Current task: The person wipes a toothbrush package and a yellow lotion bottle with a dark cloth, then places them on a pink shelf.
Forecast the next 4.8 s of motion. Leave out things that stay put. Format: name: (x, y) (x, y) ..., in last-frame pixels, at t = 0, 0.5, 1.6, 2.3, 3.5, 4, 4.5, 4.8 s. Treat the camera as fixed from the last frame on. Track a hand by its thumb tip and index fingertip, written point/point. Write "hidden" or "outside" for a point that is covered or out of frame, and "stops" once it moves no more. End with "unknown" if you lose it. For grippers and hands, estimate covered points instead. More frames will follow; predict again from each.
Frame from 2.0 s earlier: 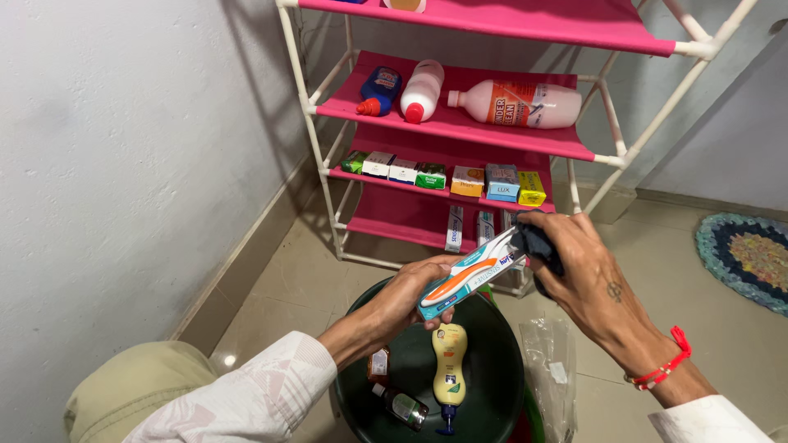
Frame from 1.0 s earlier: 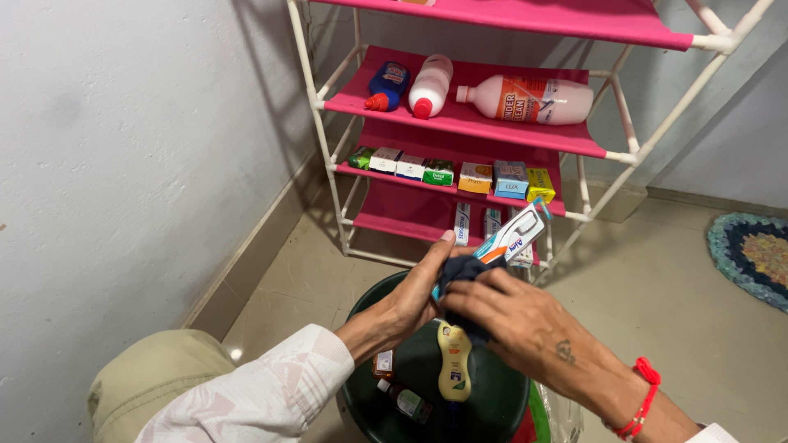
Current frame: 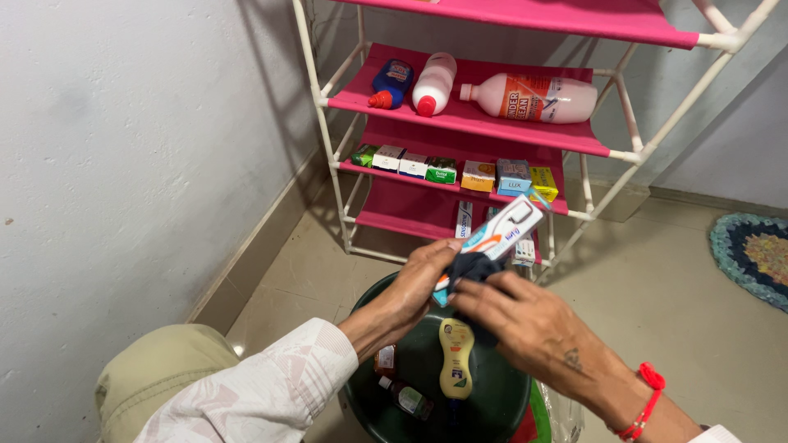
toothbrush package: (491, 246) (489, 247) (493, 246) (491, 268) (488, 261) (495, 260) stops
dark cloth: (474, 281) (520, 246) (550, 273) (493, 279) (516, 268) (535, 246) (555, 247) (556, 252)
left hand: (453, 246)/(477, 256) (454, 245)/(477, 248) (473, 281)/(479, 261) (478, 275)/(496, 278) (462, 241)/(484, 284) (462, 242)/(499, 277) (465, 235)/(492, 288) (468, 235)/(490, 291)
right hand: (500, 333)/(457, 294) (525, 288)/(510, 240) (547, 268)/(543, 215) (513, 328)/(475, 290) (516, 307)/(501, 248) (540, 290)/(527, 233) (559, 283)/(547, 228) (553, 288)/(540, 236)

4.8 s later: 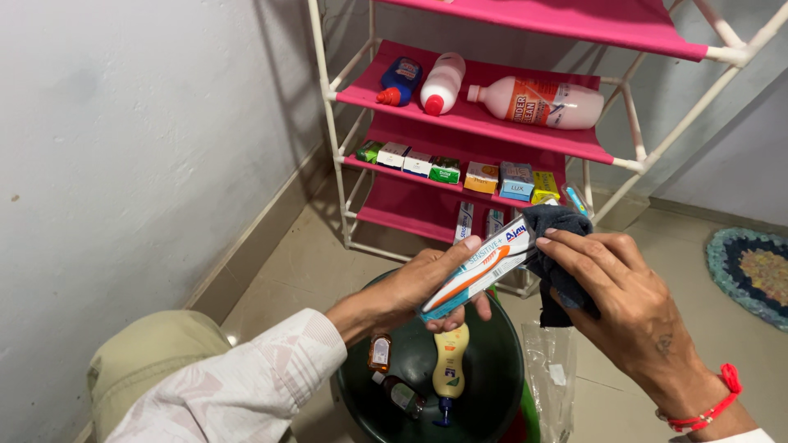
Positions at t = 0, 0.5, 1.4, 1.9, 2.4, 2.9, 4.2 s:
toothbrush package: (502, 257) (501, 256) (497, 266) (497, 268) (497, 269) stops
dark cloth: (560, 256) (532, 266) (557, 261) (556, 263) (556, 264) (551, 266) (537, 278)
left hand: (472, 235)/(491, 292) (475, 235)/(478, 290) (473, 244)/(478, 290) (473, 245)/(477, 291) (474, 246)/(478, 291) (473, 248)/(477, 293) (472, 252)/(473, 301)
right hand: (555, 292)/(545, 239) (547, 313)/(516, 268) (565, 275)/(571, 239) (562, 276)/(566, 239) (560, 281)/(560, 243) (554, 278)/(556, 229) (535, 299)/(536, 244)

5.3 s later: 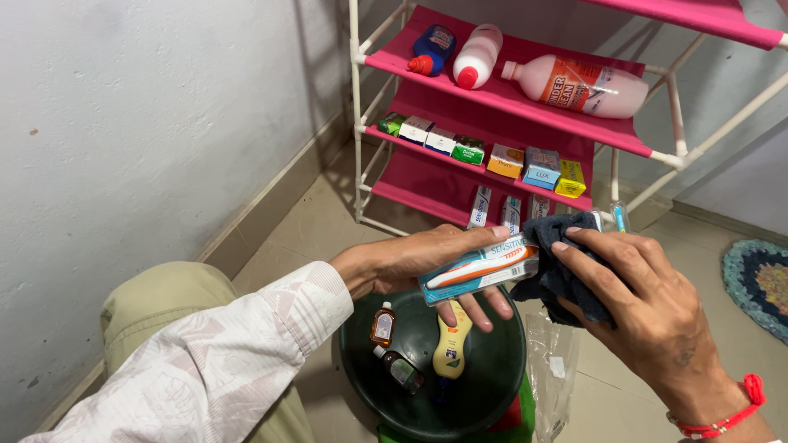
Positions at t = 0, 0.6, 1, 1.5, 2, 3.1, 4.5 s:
dark cloth: (560, 265) (550, 269) (530, 277) (531, 274) (547, 273) (583, 263) (557, 275)
left hand: (502, 226)/(512, 272) (496, 225)/(510, 273) (497, 227)/(488, 297) (496, 225)/(487, 293) (492, 223)/(494, 281) (492, 221)/(502, 270) (494, 234)/(499, 284)
right hand: (564, 296)/(560, 240) (557, 308)/(548, 261) (544, 320)/(524, 280) (550, 316)/(527, 279) (564, 306)/(544, 263) (585, 286)/(589, 237) (570, 292)/(546, 241)

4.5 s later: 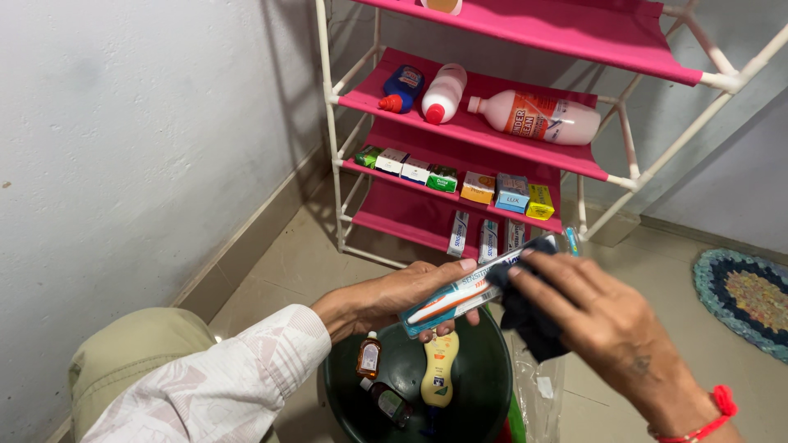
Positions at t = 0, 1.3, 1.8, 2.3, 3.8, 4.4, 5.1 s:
dark cloth: (528, 295) (520, 289) (541, 282) (498, 293) (533, 287) (492, 300) (536, 286)
right hand: (542, 311)/(516, 264) (527, 322)/(516, 269) (550, 302)/(550, 248) (519, 332)/(491, 296) (542, 308)/(530, 262) (504, 342)/(473, 313) (548, 318)/(534, 272)

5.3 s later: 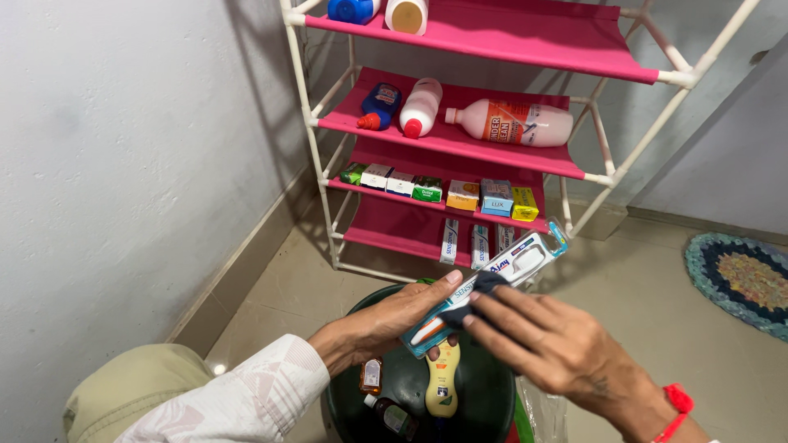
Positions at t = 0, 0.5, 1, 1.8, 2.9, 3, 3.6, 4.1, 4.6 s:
dark cloth: (474, 303) (470, 306) (511, 291) (484, 303) (502, 298) (517, 289) (458, 316) (518, 286) (455, 313)
right hand: (500, 339)/(471, 312) (494, 344)/(465, 317) (535, 315)/(507, 282) (508, 341)/(479, 312) (523, 318)/(495, 289) (528, 309)/(507, 273) (484, 354)/(454, 330) (529, 303)/(521, 249) (491, 347)/(456, 315)

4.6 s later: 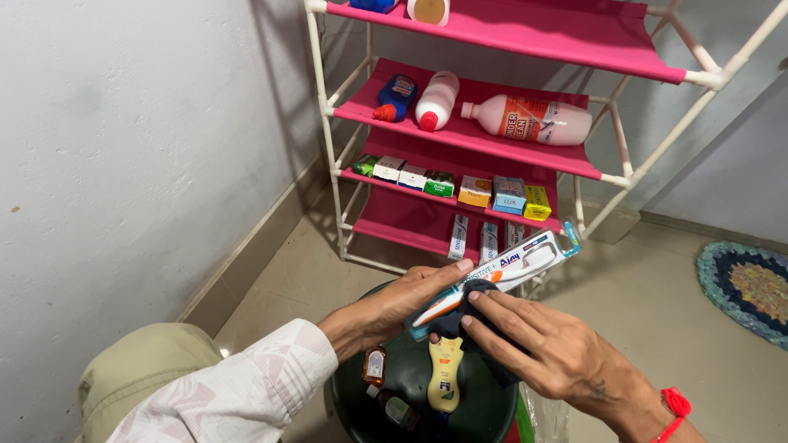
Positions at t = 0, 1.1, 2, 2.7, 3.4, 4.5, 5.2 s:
dark cloth: (469, 310) (471, 311) (513, 302) (511, 301) (507, 300) (484, 313) (482, 309)
right hand: (504, 347)/(471, 312) (502, 348)/(472, 316) (526, 320)/(511, 276) (524, 322)/(508, 276) (524, 323)/(507, 278) (515, 335)/(486, 299) (509, 338)/(484, 297)

